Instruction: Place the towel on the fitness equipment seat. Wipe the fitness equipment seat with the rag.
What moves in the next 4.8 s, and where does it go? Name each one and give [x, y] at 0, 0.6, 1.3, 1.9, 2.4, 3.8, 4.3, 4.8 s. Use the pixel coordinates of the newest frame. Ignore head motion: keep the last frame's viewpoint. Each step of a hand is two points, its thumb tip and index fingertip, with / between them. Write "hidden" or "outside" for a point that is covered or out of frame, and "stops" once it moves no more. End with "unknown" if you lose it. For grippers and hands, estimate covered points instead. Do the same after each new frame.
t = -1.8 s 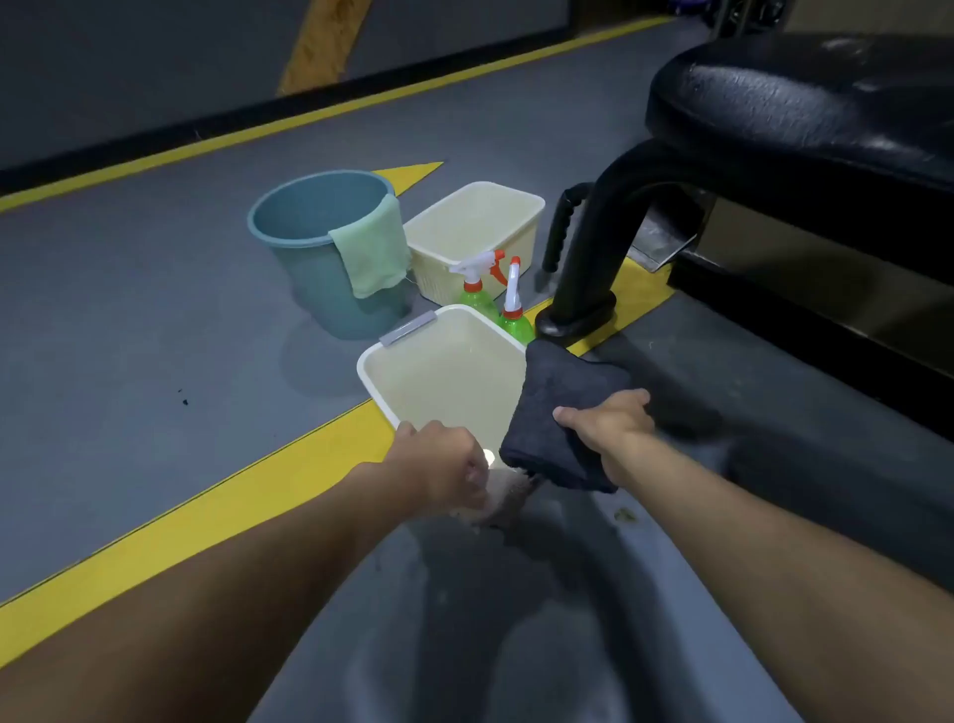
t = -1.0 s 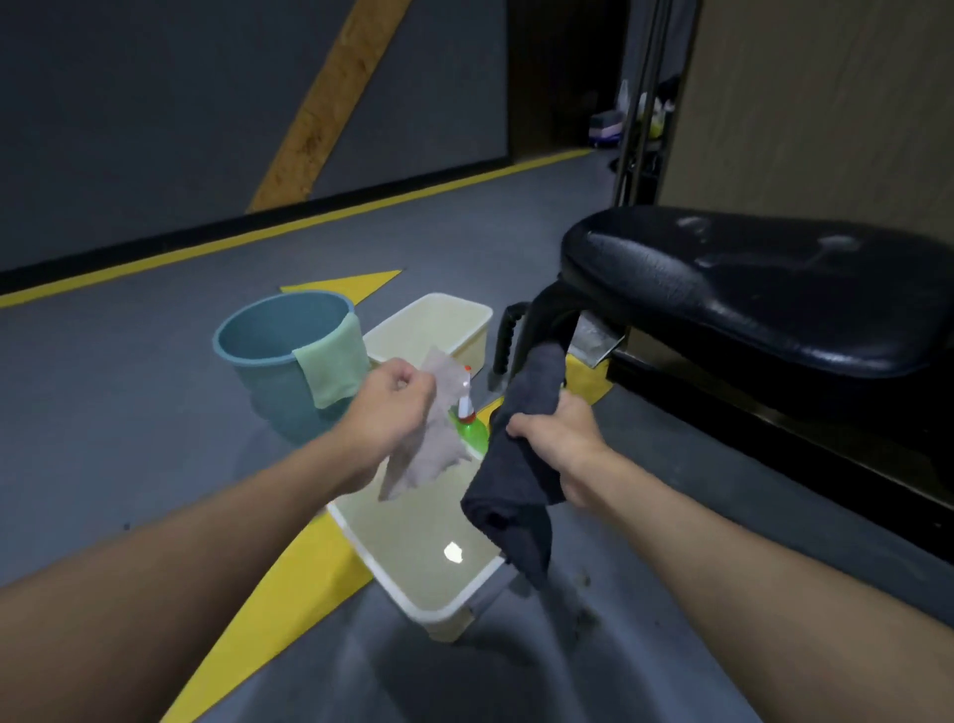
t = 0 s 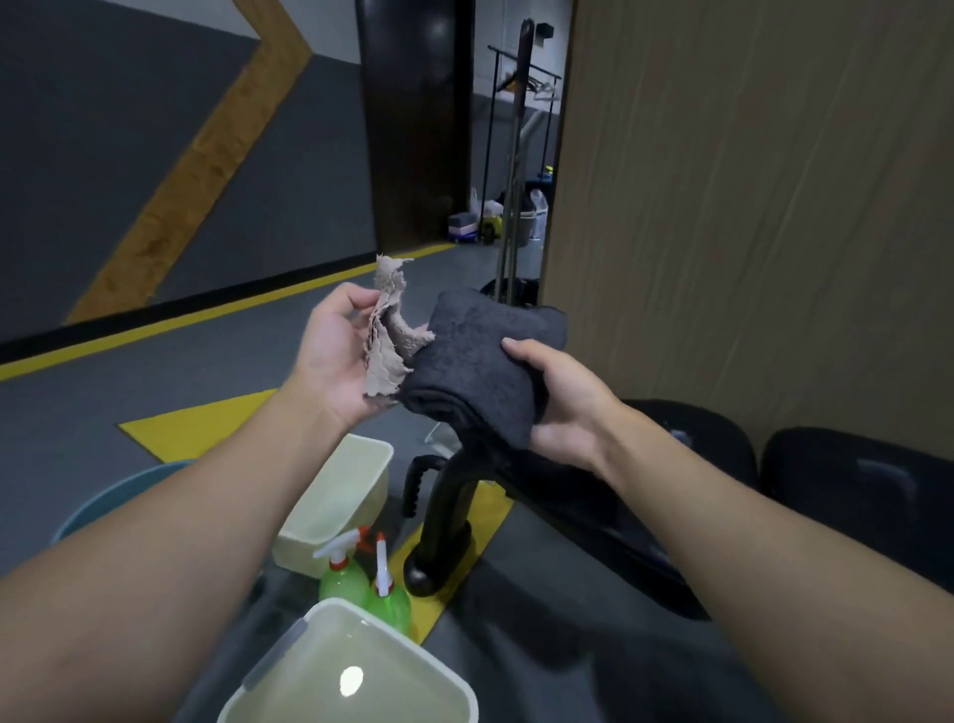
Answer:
dark grey folded towel: [477, 365] [511, 347] [496, 412] [516, 400] stops
small frayed whitish rag: [391, 331] [453, 330] [475, 378] [526, 346] [564, 354] [582, 423] [594, 412] [604, 416]
left hand: [396, 303]/[392, 311] [450, 302]/[464, 290] [492, 366]/[489, 373] [534, 311]/[537, 331] [545, 347]/[561, 337] [552, 394]/[556, 378] [550, 390]/[557, 377] [565, 381]/[570, 370]
right hand: [499, 352]/[486, 360] [538, 324]/[538, 314] [517, 385]/[536, 358] [532, 327]/[537, 341] [593, 332]/[577, 344] [580, 390]/[591, 400] [560, 411]/[567, 385] [576, 413]/[580, 391]

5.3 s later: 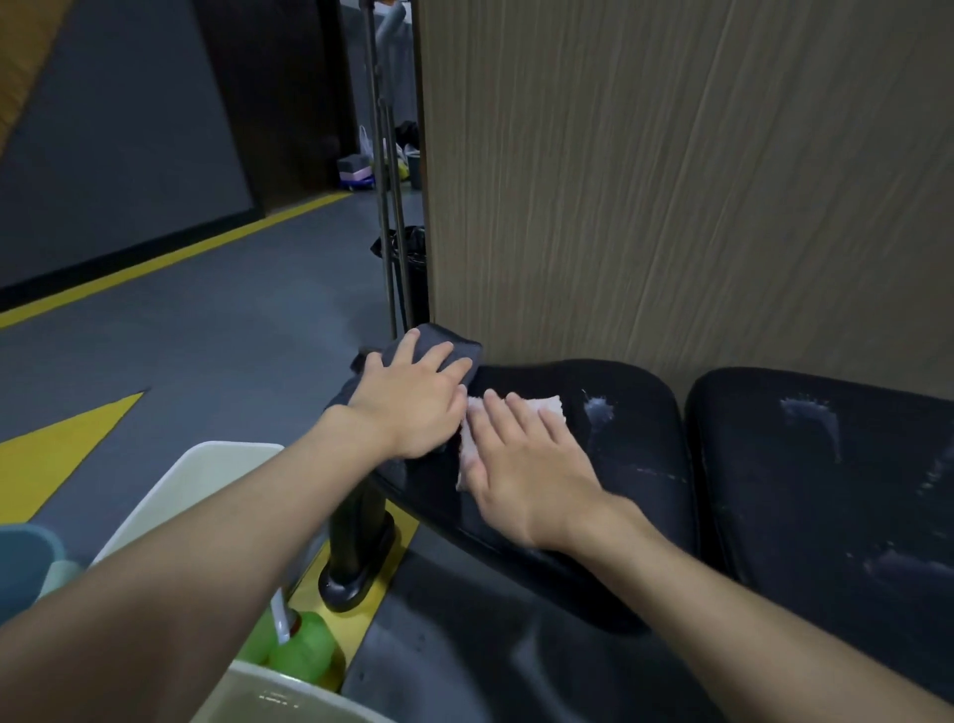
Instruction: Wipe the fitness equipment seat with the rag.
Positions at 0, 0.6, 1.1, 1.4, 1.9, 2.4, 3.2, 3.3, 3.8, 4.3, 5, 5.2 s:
small frayed whitish rag: [508, 438] [547, 385] [561, 435] [546, 490] [597, 371] [604, 455] [627, 383] [628, 398] [634, 418] [536, 380] [585, 393] [509, 403]
left hand: [463, 383]/[467, 351] [488, 407]/[482, 400] [505, 418]/[493, 401] [505, 416]/[494, 391] [510, 424]/[506, 392] [510, 423]/[503, 397] [518, 476]/[512, 384] [516, 476]/[511, 385] [470, 392]/[471, 351] [457, 391]/[461, 356] stops
right hand: [472, 446]/[472, 400] [521, 387]/[523, 361] [528, 432]/[542, 394] [515, 504]/[529, 458] [573, 365]/[574, 359] [569, 465]/[580, 414] [600, 380]/[604, 374] [602, 396]/[607, 371] [603, 416]/[611, 380] [503, 376]/[510, 352] [548, 392]/[563, 362] [465, 410]/[480, 372]

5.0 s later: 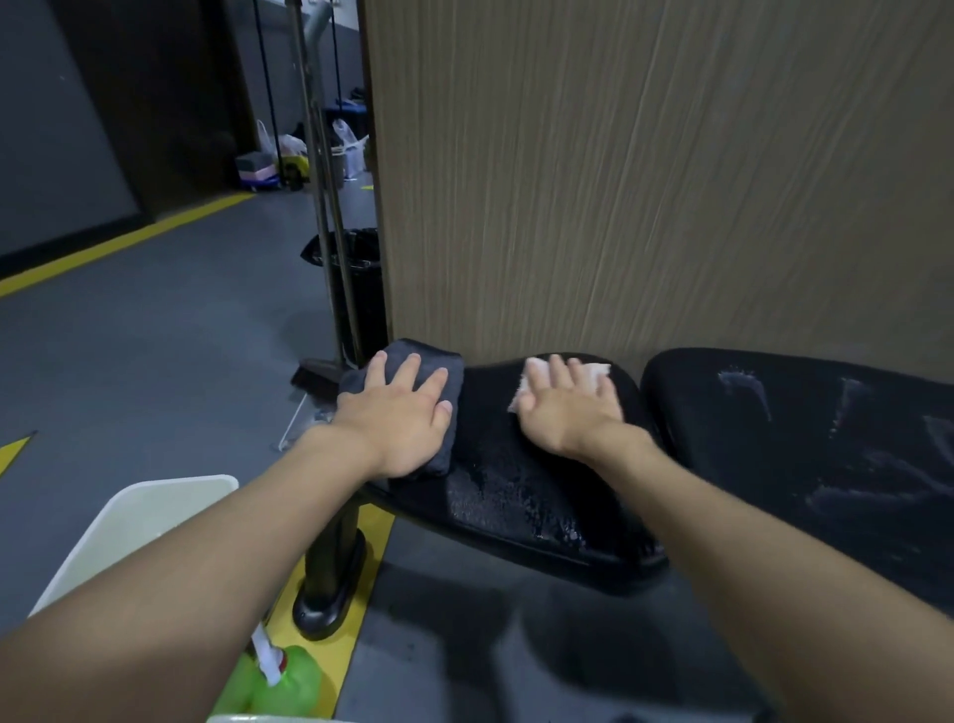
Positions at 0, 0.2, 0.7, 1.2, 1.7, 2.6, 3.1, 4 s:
dark grey folded towel: [410, 402] [410, 402] [410, 402] [406, 400] [392, 405] [375, 407] stops
small frayed whitish rag: [560, 386] [496, 403] [596, 439] [602, 487] [489, 483] [626, 425] [618, 433] [602, 449]
left hand: [447, 398]/[441, 362] [445, 397]/[443, 362] [460, 412]/[468, 391] [458, 412]/[408, 363] [448, 407]/[469, 373] [527, 437]/[503, 395] [524, 444]/[503, 386] [509, 430]/[496, 389]
right hand: [529, 389]/[535, 359] [457, 415]/[462, 376] [556, 447]/[568, 401] [570, 514]/[585, 464] [449, 531]/[447, 451] [582, 431]/[627, 416] [535, 344]/[543, 355] [572, 462]/[589, 431]

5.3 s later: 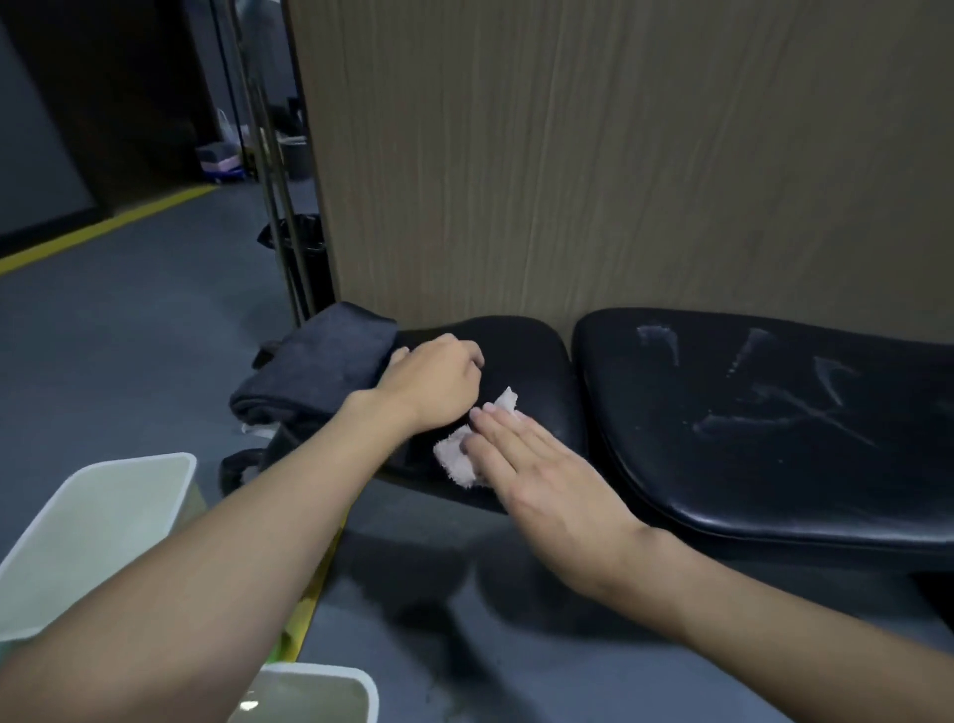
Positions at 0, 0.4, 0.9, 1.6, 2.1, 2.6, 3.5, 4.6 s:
small frayed whitish rag: [474, 443] [668, 414] [677, 399] [618, 322] [665, 419] [674, 430] [660, 355] [679, 354]
left hand: [466, 359]/[482, 360] [583, 367]/[606, 368] [577, 389]/[581, 361] [585, 379]/[583, 369] [583, 377]/[585, 352] [598, 385]/[596, 367] [617, 388]/[598, 369] [637, 388]/[630, 357]
right hand: [523, 490]/[483, 438] [656, 421]/[650, 385] [657, 417]/[613, 373] [588, 324]/[580, 313] [651, 444]/[613, 399] [660, 445]/[623, 399] [632, 358]/[622, 335] [660, 357]/[647, 328]

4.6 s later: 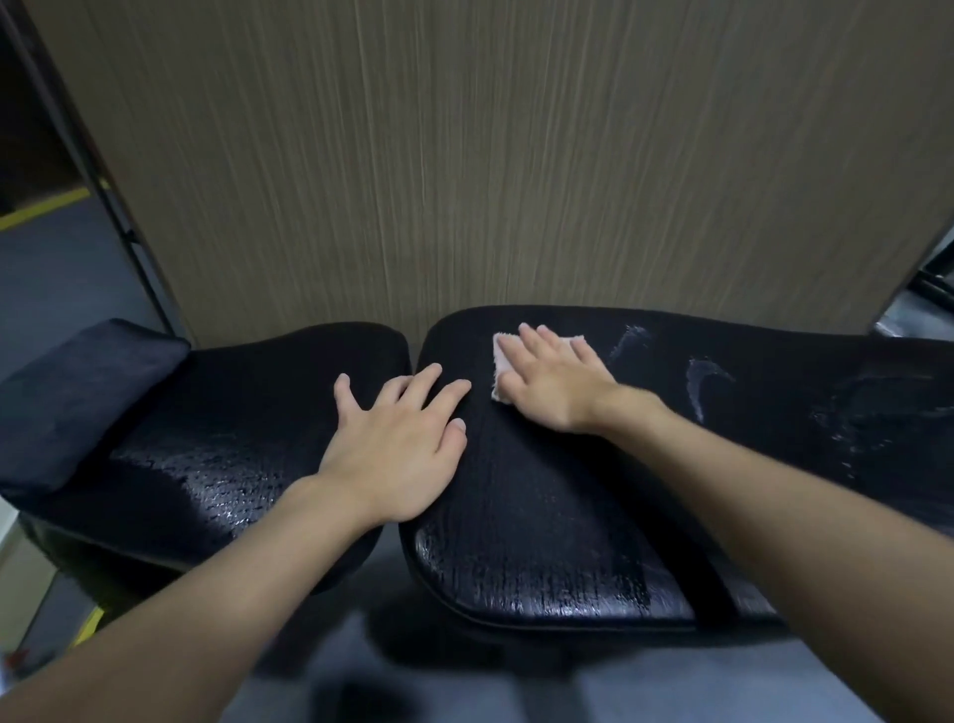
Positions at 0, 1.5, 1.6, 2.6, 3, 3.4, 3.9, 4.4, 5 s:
small frayed whitish rag: [534, 364] [581, 464] [577, 420] [590, 394] [653, 559] [637, 412] [612, 316] [694, 482] [698, 409]
left hand: [457, 415]/[464, 373] [510, 411]/[513, 375] [512, 414]/[514, 374] [532, 422]/[530, 409] [568, 442]/[588, 436] [601, 435]/[587, 404] [648, 474]/[620, 410] [644, 466]/[618, 413] [677, 450]/[671, 408]
right hand: [505, 369]/[504, 332] [556, 475]/[540, 411] [554, 428]/[541, 378] [561, 399]/[551, 360] [647, 574]/[609, 487] [614, 424]/[592, 379] [595, 319]/[593, 297] [681, 505]/[639, 444] [676, 419]/[648, 377]

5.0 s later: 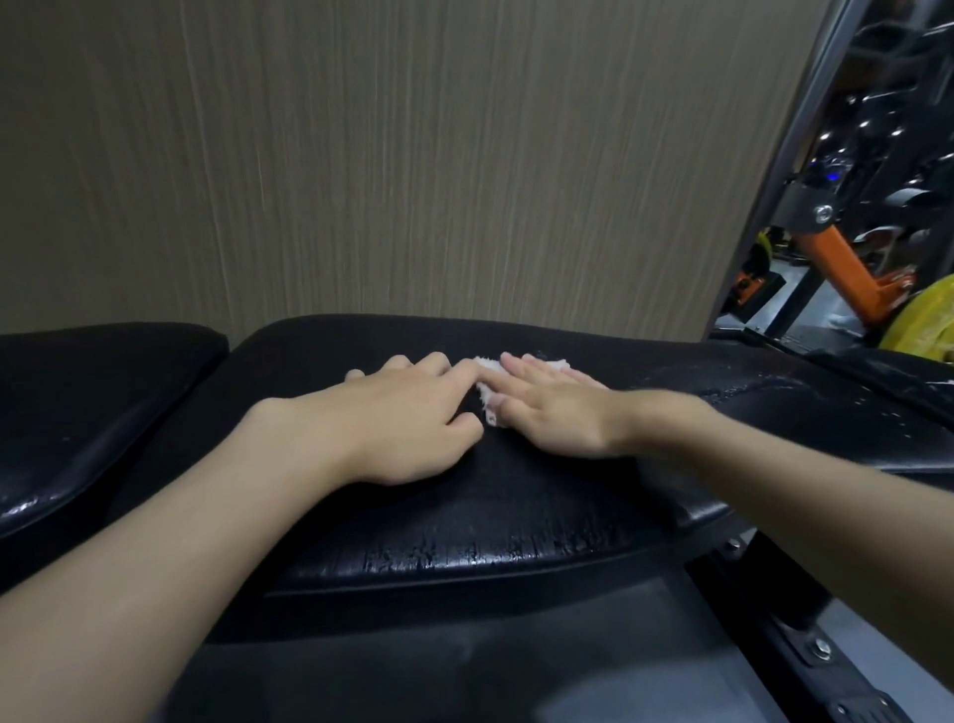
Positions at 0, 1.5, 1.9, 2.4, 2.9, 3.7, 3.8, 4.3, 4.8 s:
small frayed whitish rag: [516, 385] [600, 487] [617, 320] [607, 480] [571, 352] [669, 467] [677, 470] [628, 367] [628, 362]
left hand: [479, 412]/[485, 381] [491, 425]/[479, 410] [492, 426]/[480, 407] [534, 418]/[520, 406] [561, 435]/[546, 397] [628, 436]/[609, 419] [623, 427]/[609, 423] [662, 420]/[632, 405] [708, 427]/[651, 395]
right hand: [489, 391]/[473, 361] [567, 437]/[577, 433] [641, 352]/[655, 343] [600, 468]/[575, 414] [559, 341]/[560, 329] [664, 451]/[635, 397] [665, 440]/[640, 387] [618, 355]/[605, 338] [620, 347]/[606, 333]

